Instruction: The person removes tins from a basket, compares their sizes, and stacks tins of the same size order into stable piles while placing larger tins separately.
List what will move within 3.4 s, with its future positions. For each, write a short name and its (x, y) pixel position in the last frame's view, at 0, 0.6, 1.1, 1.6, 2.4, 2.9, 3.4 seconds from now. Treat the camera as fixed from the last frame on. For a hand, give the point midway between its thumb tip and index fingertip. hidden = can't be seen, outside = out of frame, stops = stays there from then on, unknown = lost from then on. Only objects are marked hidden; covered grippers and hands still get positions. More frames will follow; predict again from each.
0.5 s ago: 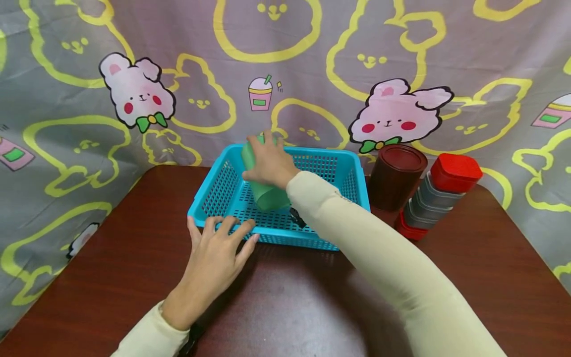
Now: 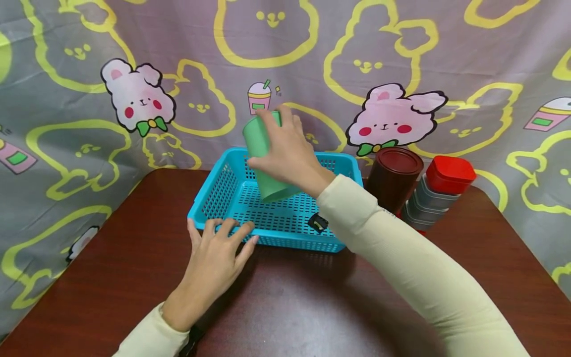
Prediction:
green cylindrical tin: (271, 157) (329, 150) (421, 173) (540, 204) (497, 224) (479, 227) (478, 221)
right hand: (252, 134) (312, 125) unknown

